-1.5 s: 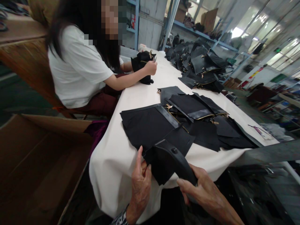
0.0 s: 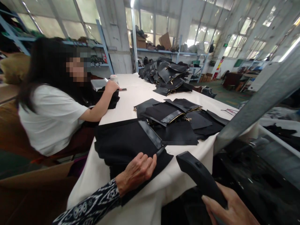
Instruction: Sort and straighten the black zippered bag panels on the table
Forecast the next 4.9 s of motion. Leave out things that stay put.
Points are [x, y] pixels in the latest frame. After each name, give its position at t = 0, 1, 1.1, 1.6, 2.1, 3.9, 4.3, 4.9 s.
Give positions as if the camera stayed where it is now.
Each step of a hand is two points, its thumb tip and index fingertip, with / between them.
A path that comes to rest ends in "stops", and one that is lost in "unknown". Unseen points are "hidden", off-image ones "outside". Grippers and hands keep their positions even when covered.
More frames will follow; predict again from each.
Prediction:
black handheld tool: [202, 178] [176, 175] [176, 175] [189, 157] [183, 164] hidden hidden [173, 167]
black zippered bag panel: [131, 150] [129, 153] [129, 153] [127, 156] [129, 153] hidden [140, 164] [137, 182]
left hand: [149, 161]/[157, 154] [151, 174]/[156, 167] stops
right hand: [201, 194]/[209, 209] [175, 191]/[182, 199] [175, 192]/[182, 199] [187, 170]/[194, 185] [183, 177]/[191, 186] unknown

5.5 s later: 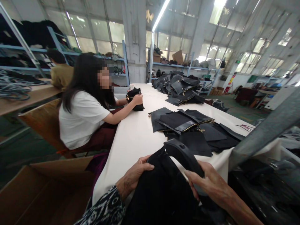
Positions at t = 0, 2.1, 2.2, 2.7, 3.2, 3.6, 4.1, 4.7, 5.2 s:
black handheld tool: [185, 157] [178, 172] [176, 170] [189, 173] [204, 178] [200, 179] [204, 166] [197, 167] [213, 175]
black zippered bag panel: [162, 191] [138, 159] [138, 159] [141, 161] [140, 155] [141, 158] [144, 160] [144, 161] [147, 160]
left hand: [154, 170]/[160, 157] [150, 194]/[159, 178] [150, 193]/[159, 178] [143, 163]/[141, 153] [151, 175]/[162, 167] [157, 186]/[167, 179] [154, 190]/[166, 185] [152, 191]/[165, 185] [144, 178]/[159, 172]
right hand: [183, 170]/[190, 181] [177, 182]/[183, 190] [177, 180]/[183, 189] unknown

